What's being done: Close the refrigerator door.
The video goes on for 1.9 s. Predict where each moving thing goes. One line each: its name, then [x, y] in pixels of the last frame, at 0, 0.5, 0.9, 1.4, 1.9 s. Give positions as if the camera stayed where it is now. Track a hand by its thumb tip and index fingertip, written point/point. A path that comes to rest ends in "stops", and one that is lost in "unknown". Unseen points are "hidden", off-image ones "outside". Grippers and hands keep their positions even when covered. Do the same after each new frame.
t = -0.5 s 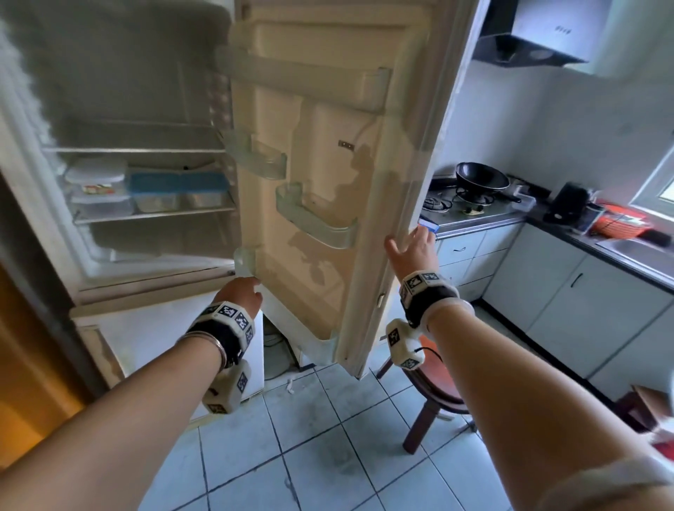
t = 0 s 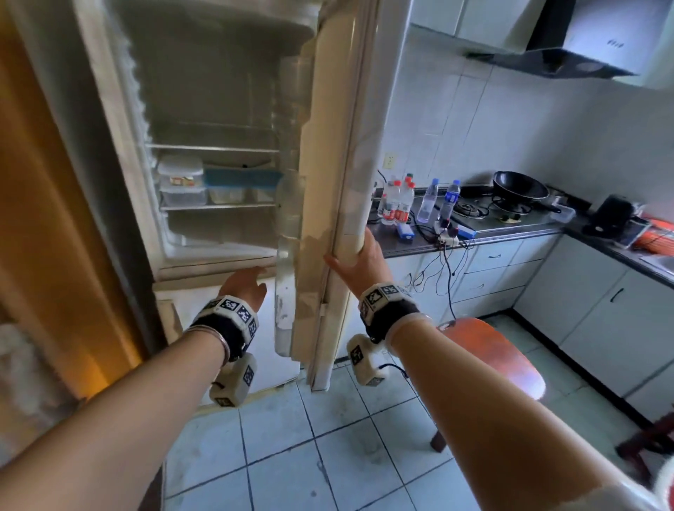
white refrigerator door: [339, 179] [247, 146] [224, 139] [222, 120] [220, 120]
left hand: [260, 279]/[261, 263] [207, 264]/[187, 247] [165, 216]/[132, 209] [137, 178]/[99, 151] [145, 165]/[107, 136]
right hand: [324, 255]/[359, 228] [198, 243]/[221, 213] [180, 214]/[183, 190] [166, 187]/[160, 165] [178, 178]/[175, 165]

